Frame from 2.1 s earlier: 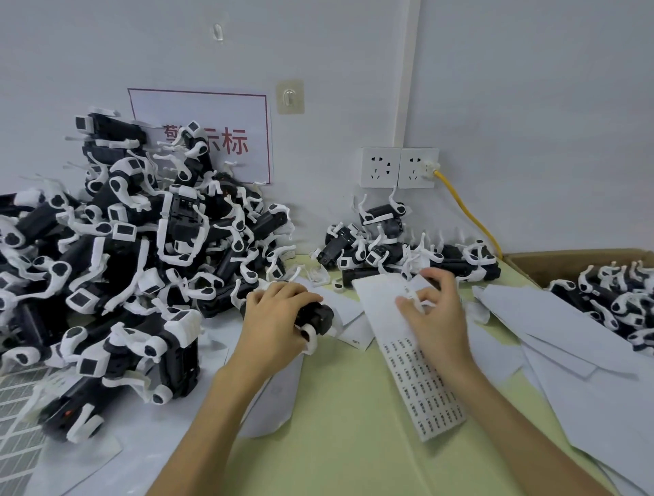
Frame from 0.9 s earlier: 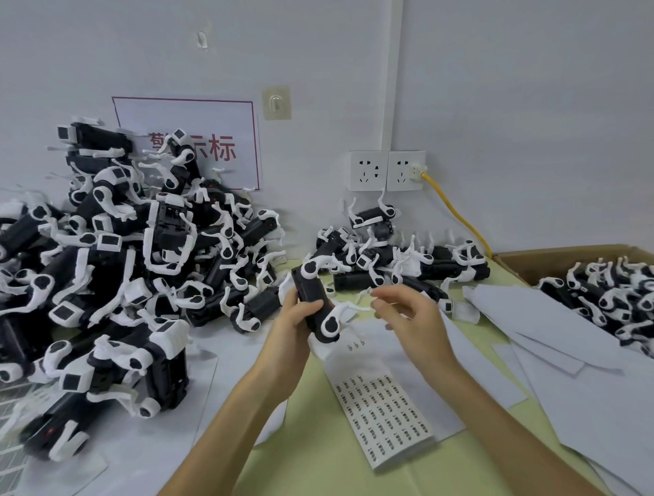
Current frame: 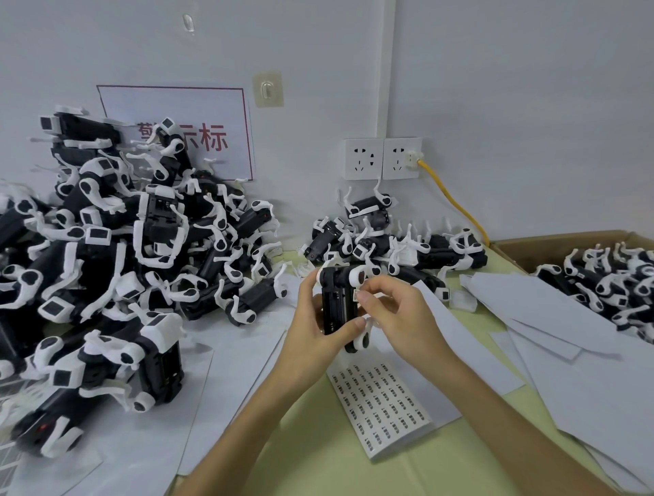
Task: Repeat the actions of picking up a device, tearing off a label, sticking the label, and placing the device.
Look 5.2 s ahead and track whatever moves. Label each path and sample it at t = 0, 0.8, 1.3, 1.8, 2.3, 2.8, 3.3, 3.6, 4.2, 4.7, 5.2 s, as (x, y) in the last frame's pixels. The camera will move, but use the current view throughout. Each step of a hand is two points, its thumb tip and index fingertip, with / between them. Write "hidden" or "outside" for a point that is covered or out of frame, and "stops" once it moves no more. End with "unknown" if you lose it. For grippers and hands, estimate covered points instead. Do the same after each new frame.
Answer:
black and white robot dog toy: (339, 305) (339, 307) (340, 307) (339, 309) (343, 308) (343, 313) (344, 308) (344, 321) (482, 216) hidden hidden
left hand: (364, 318)/(333, 267) (367, 322)/(338, 268) (366, 323)/(339, 269) (370, 325)/(338, 268) (365, 323)/(348, 279) (361, 330)/(345, 278) (357, 320)/(340, 274) (346, 307)/(359, 312) (292, 291)/(320, 302) (288, 295)/(299, 293) (249, 299)/(224, 296)
right hand: (359, 292)/(357, 300) (359, 293)/(360, 302) (360, 292)/(360, 302) (357, 296)/(361, 303) (353, 293)/(353, 290) (356, 296)/(355, 297) (361, 303)/(362, 298) (385, 275)/(368, 271) (505, 252)/(477, 252) (443, 280)/(432, 278) (380, 312)/(367, 316)

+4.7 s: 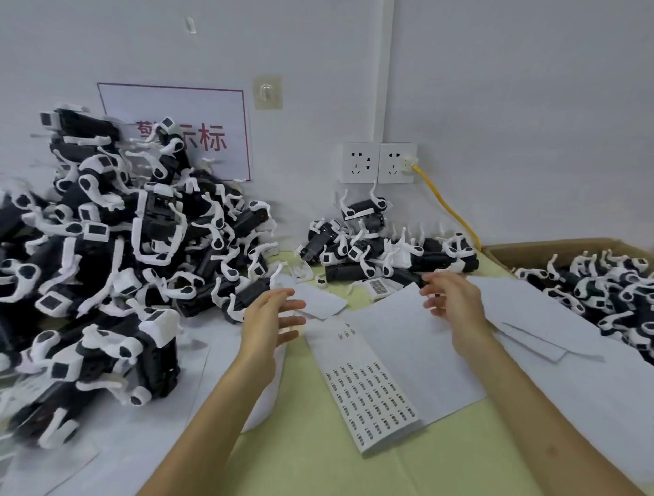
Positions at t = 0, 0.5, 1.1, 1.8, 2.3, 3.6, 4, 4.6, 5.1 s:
black and white robot dog toy: (250, 294) (251, 294) (289, 295) (377, 291) (326, 298) (296, 314) stops
white sheet of small labels: (360, 384) (360, 384) (360, 384) (360, 384) (360, 384) (372, 390) stops
left hand: (283, 294)/(293, 292) (244, 298)/(220, 295) (273, 290)/(282, 299) (347, 319)/(345, 306) (336, 296)/(342, 298) (323, 325)/(328, 318) (320, 323)/(325, 317) (326, 324)/(334, 311) (325, 320)/(330, 305)
right hand: (434, 282)/(424, 280) (372, 312)/(360, 316) (374, 308)/(361, 310) (390, 269)/(356, 286) (340, 310)/(320, 293) (343, 325)/(336, 307) (338, 329)/(332, 316) (341, 328)/(339, 324) (357, 331)/(345, 328)

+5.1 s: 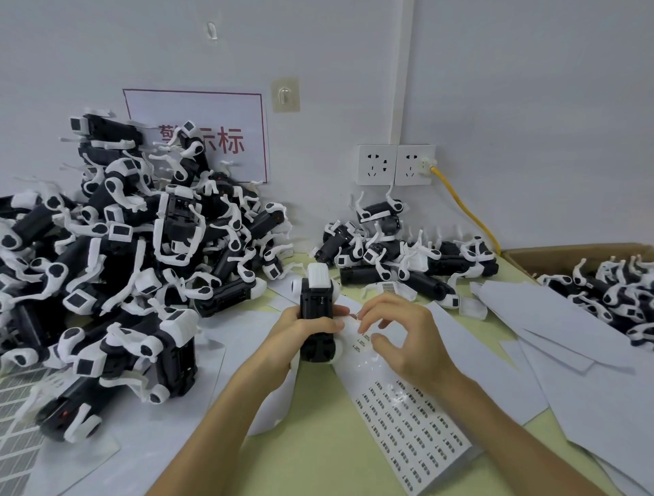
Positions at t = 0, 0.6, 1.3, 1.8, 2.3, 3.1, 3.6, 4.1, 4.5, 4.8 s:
black and white robot dog toy: (317, 317) (320, 307) (324, 311) (326, 313) (329, 310) (333, 288) (372, 286) (361, 313) (340, 306) (347, 307)
small white label: (361, 333) (367, 304) (367, 304) (367, 306) (370, 308) hidden hidden hidden (367, 301) (365, 301)
left hand: (342, 323)/(347, 308) (345, 315)/(348, 303) (350, 319)/(353, 309) (351, 324)/(352, 313) (360, 302)/(355, 303) (319, 278)/(349, 280) (312, 280)/(320, 305) (369, 315)/(369, 316) (351, 303)/(344, 296) (364, 311)/(349, 296)
right hand: (375, 335)/(362, 331) (371, 307)/(370, 301) (371, 307)/(373, 301) (368, 308)/(373, 310) (369, 311)/(377, 316) (353, 311)/(380, 265) (401, 276)/(429, 254) (387, 279)/(399, 263) (370, 302)/(369, 299) (368, 301)/(365, 305)

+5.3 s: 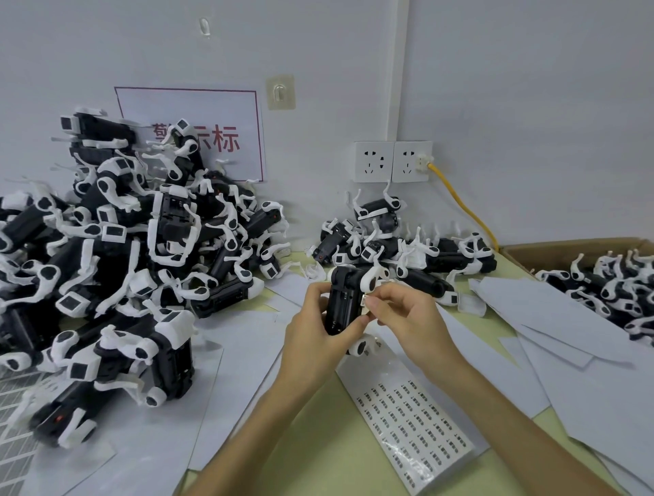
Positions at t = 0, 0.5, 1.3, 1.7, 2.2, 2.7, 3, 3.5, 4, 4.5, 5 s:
black and white robot dog toy: (344, 305) (345, 306) (346, 308) (347, 305) (343, 312) (341, 315) (341, 318) (337, 320) stops
small white label: (364, 301) (365, 301) (365, 304) (355, 292) (349, 297) (344, 302) (341, 305) hidden hidden hidden hidden
left hand: (371, 316)/(344, 292) (374, 317)/(345, 294) (370, 320)/(342, 294) (360, 310)/(354, 299) (345, 295)/(355, 308) (344, 301)/(351, 311) (347, 309)/(352, 316) (343, 312)/(352, 312) (340, 304)/(352, 328) (343, 308)/(351, 329) (340, 305)/(349, 315)
right hand: (367, 300)/(363, 305) (366, 300)/(363, 306) (365, 303)/(367, 313) (368, 296)/(361, 313) (361, 305)/(357, 319) (359, 307)/(355, 320) (358, 309)/(354, 322) (354, 314)/(350, 327) (355, 312)/(351, 326) (353, 315)/(350, 328) (414, 287)/(407, 297)

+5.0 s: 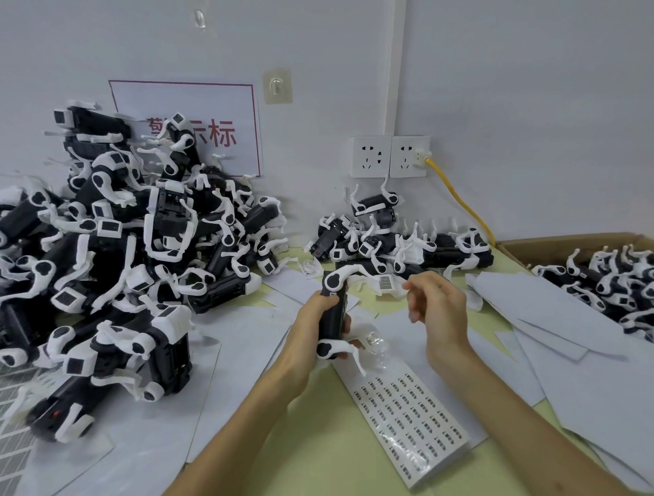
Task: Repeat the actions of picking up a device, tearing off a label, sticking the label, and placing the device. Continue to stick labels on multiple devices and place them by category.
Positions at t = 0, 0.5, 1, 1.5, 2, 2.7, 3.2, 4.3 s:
black and white robot dog toy: (332, 313) (351, 328) (489, 220) hidden hidden hidden hidden hidden
black and white robot dog toy: (171, 353) (171, 353) (171, 353) (171, 353) (220, 337) (275, 319) (255, 320) (377, 296)
black and white robot dog toy with red dot: (72, 401) (72, 401) (72, 401) (72, 401) (72, 401) (154, 325) hidden (210, 336)
left hand: (337, 299)/(346, 310) (363, 326)/(370, 332) (296, 278)/(319, 294) (325, 297)/(333, 307) (237, 334)/(198, 277) (264, 303)/(236, 252) (227, 253)/(202, 240) (348, 293)/(353, 291)
right hand: (411, 281)/(404, 291) (381, 279)/(352, 281) (513, 237)/(468, 246) (418, 282)/(409, 280) (370, 322)/(361, 321) (367, 329)/(357, 334) (368, 328)/(358, 335) (384, 292)/(376, 284)

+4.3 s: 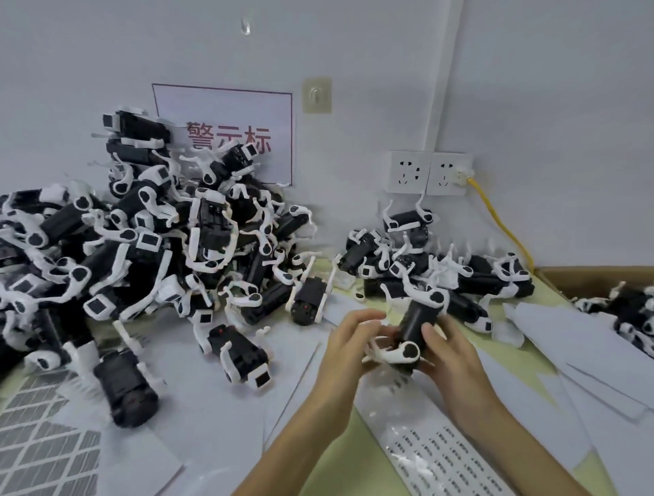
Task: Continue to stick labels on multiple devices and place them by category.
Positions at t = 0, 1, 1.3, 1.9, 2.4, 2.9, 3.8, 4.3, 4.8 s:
black and white robot dog toy: (414, 329) (325, 321) (341, 336) (350, 336) (353, 339) (355, 337) (363, 342) (342, 325) (373, 346)
white sheet of small labels: (424, 440) (420, 452) (412, 400) (409, 413) (413, 415) (420, 416) (421, 416) (378, 408) (376, 423)
left hand: (384, 324)/(387, 320) (347, 305)/(352, 312) (362, 322)/(373, 326) (365, 325)/(387, 321) (365, 324)/(389, 327) (366, 324)/(390, 329) (384, 340)/(397, 335) (372, 325)/(365, 324) (399, 355)/(403, 336)
right hand: (421, 326)/(411, 313) (387, 375)/(383, 358) (411, 332)/(408, 319) (391, 346)/(389, 322) (393, 347)/(393, 329) (400, 343)/(397, 325) (403, 347)/(404, 346) (414, 344)/(414, 341) (409, 334)/(422, 302)

